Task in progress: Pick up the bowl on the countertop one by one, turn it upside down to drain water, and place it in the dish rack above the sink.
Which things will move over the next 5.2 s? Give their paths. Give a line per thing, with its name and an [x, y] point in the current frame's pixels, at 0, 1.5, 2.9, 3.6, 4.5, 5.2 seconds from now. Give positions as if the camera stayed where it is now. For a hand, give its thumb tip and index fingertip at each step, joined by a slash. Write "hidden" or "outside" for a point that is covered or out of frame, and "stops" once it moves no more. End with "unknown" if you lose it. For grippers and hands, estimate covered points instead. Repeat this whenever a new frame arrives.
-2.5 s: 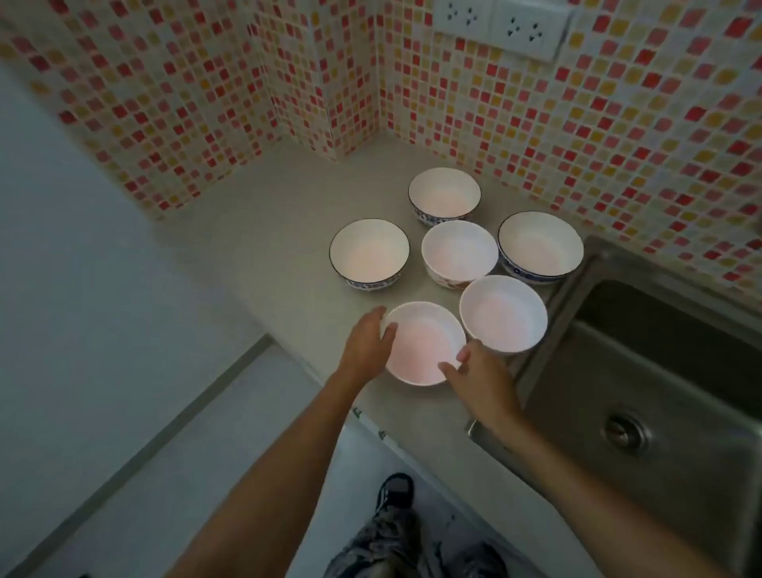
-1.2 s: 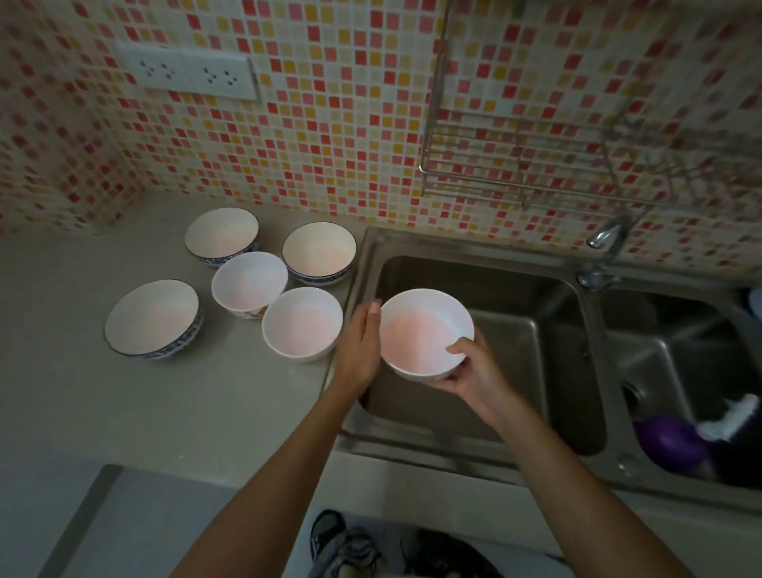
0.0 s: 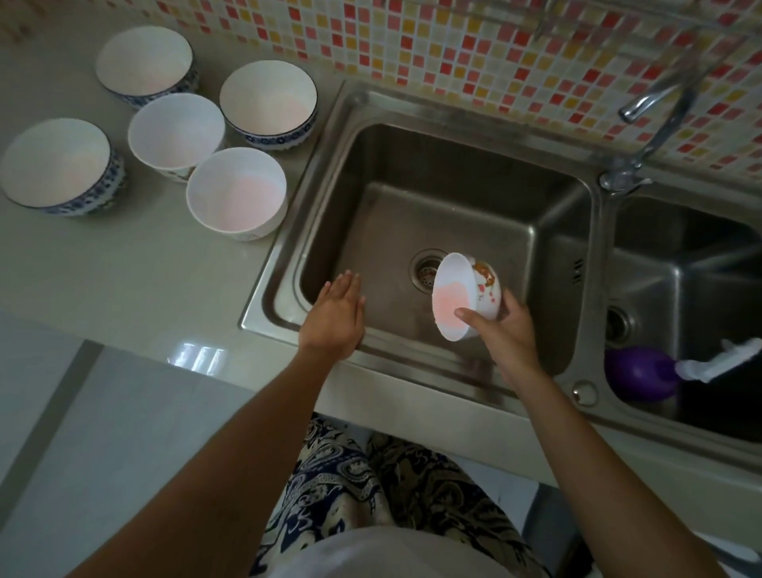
white bowl with bear print: [466, 297] [504, 227] outside outside outside outside
left hand: [360, 297]/[355, 274] [415, 193]/[411, 147] outside outside outside [315, 110]/[294, 59]
right hand: [453, 311]/[482, 288] [547, 231]/[549, 234] outside outside outside [386, 162]/[426, 87]

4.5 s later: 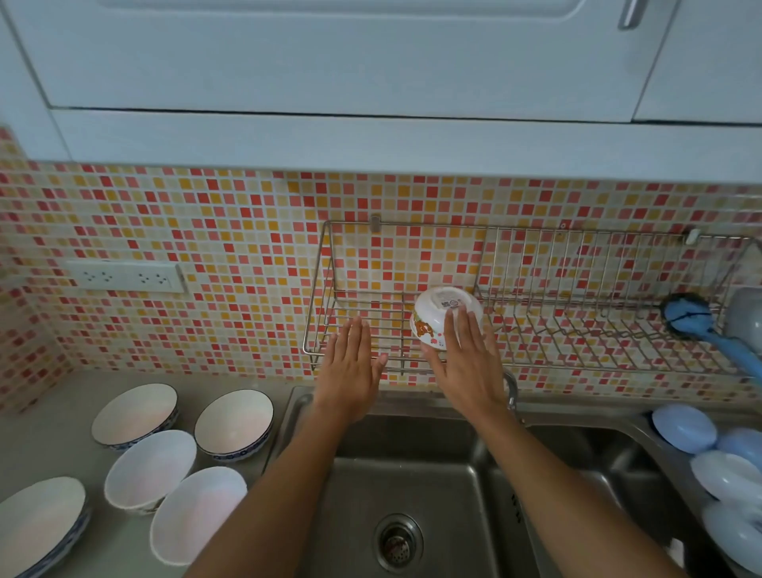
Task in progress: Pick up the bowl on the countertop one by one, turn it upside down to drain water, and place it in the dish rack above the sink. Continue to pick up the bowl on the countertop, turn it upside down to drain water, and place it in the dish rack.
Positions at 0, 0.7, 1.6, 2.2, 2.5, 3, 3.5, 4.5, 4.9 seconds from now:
white bowl with bear print: [196, 515] [196, 515] [213, 514] [357, 532] [423, 559] [451, 556] [441, 563] [428, 559] [412, 527]
left hand: [385, 356]/[365, 319] [273, 447]/[259, 415] [169, 510]/[173, 500] [313, 505]/[330, 501] [346, 564]/[335, 536] outside/[330, 572] outside/[329, 577] outside/[331, 575] [334, 529]/[320, 485]
right hand: [424, 345]/[451, 315] [327, 467]/[345, 412] [241, 531]/[253, 496] [373, 561]/[385, 533] outside/[450, 555] outside/[469, 559] outside/[462, 564] outside/[435, 550] [446, 513]/[449, 512]

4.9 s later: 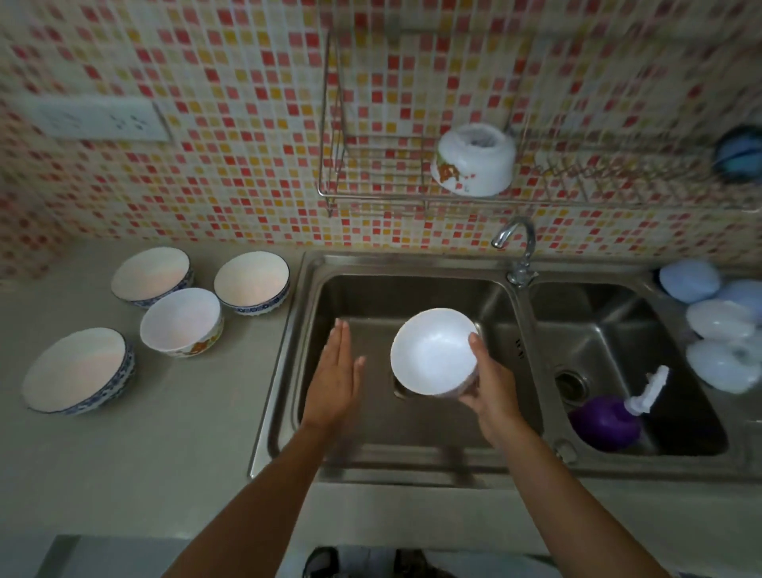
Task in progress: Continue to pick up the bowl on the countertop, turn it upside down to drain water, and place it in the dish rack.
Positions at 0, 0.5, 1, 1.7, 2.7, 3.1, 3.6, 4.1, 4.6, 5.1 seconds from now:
white bowl with bear print: [435, 353] [441, 215] [410, 145] [384, 165] [380, 157] stops
left hand: [363, 355]/[346, 322] [357, 207]/[348, 166] [355, 210]/[346, 170] [357, 213]/[346, 172] [401, 182]/[387, 141] [406, 175]/[382, 137] [408, 173]/[377, 133] [409, 171]/[378, 131] [407, 178]/[385, 136] [215, 254]/[208, 226]
right hand: [467, 340]/[466, 343] [500, 189]/[473, 202] [412, 120]/[432, 112] [391, 194]/[382, 130] [447, 174]/[485, 137] [443, 179]/[476, 143] [444, 184]/[476, 142] [448, 181]/[477, 141] [453, 179]/[481, 144] [282, 254]/[286, 234]

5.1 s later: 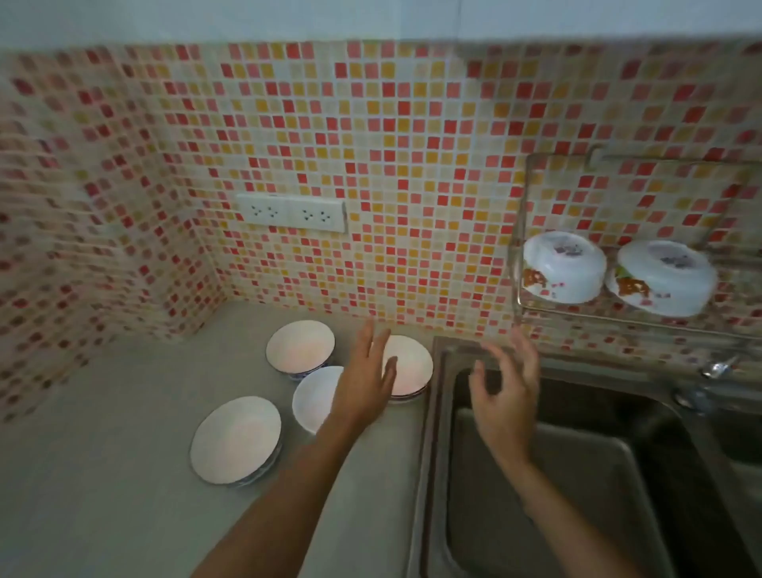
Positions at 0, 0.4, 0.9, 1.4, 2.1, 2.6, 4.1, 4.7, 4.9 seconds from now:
white bowl with green cartoon print: [317, 399] [335, 402] [346, 422] [440, 469] [643, 551] [650, 546] [664, 425] [663, 245] [596, 252]
left hand: [399, 354]/[390, 324] [302, 395]/[297, 384] [303, 396]/[305, 399] [397, 437]/[400, 436] [545, 557]/[519, 512] [532, 568]/[506, 524] [560, 361]/[542, 315] [561, 326]/[548, 283] [561, 326]/[548, 283]
right hand: [475, 366]/[481, 346] [340, 415]/[352, 431] [358, 445]/[357, 443] [456, 496]/[465, 485] outside [658, 577]/[671, 563] [719, 456]/[713, 431] [652, 287]/[714, 228] [612, 297]/[631, 223]

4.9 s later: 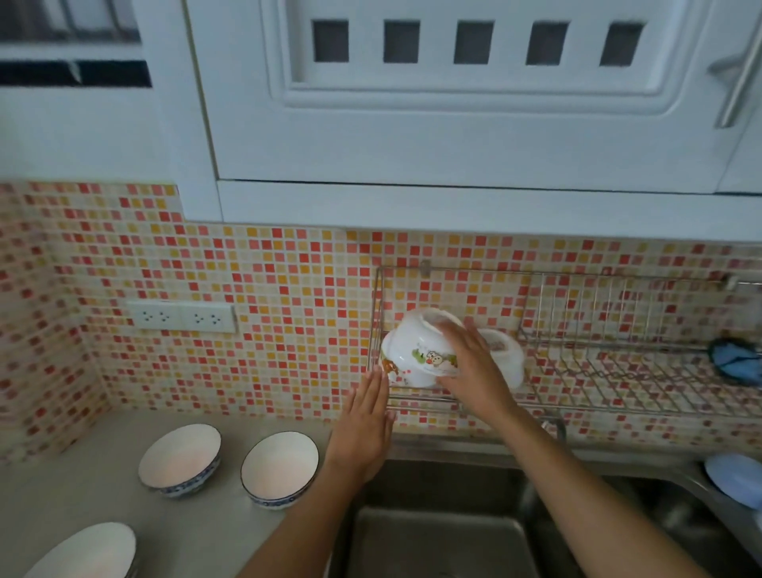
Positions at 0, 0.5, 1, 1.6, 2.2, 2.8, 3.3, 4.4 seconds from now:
white bowl with green cartoon print: [426, 342] [408, 345] [413, 348] stops
blue floral patterned bowl: [86, 553] [86, 553] [86, 553] [86, 553] [86, 553] outside outside outside
left hand: [396, 408]/[386, 370] [397, 406]/[386, 369] [413, 401]/[394, 362] [430, 377]/[413, 344] [212, 498]/[191, 467] outside [62, 576]/outside outside
right hand: [438, 378]/[437, 319] [434, 375]/[417, 325] [451, 373]/[470, 335] [461, 379]/[489, 347] [298, 511]/[312, 456] outside/[136, 556] outside outside

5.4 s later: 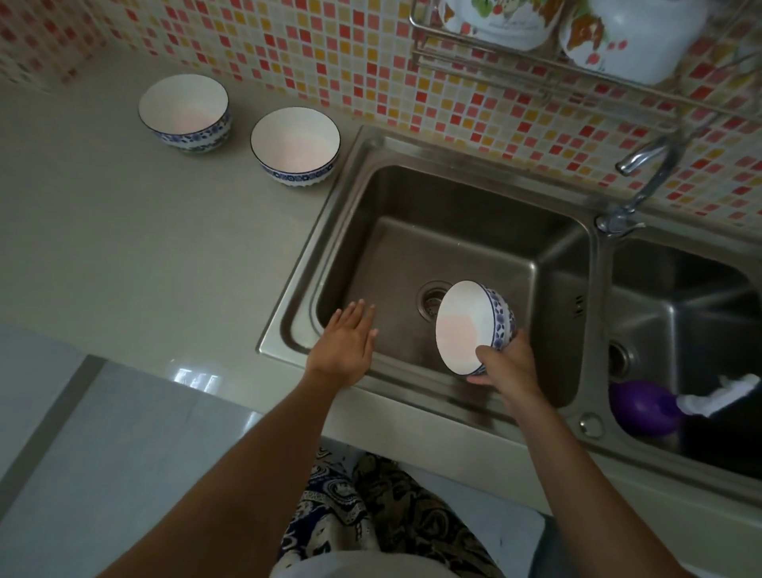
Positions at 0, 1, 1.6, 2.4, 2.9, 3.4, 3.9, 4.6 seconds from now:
blue floral patterned bowl: [473, 328] [456, 311] [495, 295] [674, 122] outside outside outside outside
left hand: [373, 328]/[371, 304] [377, 332]/[369, 305] [386, 323]/[377, 289] [539, 59]/outside [541, 52]/outside [543, 51]/outside [540, 56]/outside [542, 61]/outside
right hand: [478, 356]/[498, 324] [468, 352]/[492, 301] [496, 328]/[513, 309] [716, 172]/[687, 151] outside outside [624, 44]/outside [631, 77]/outside

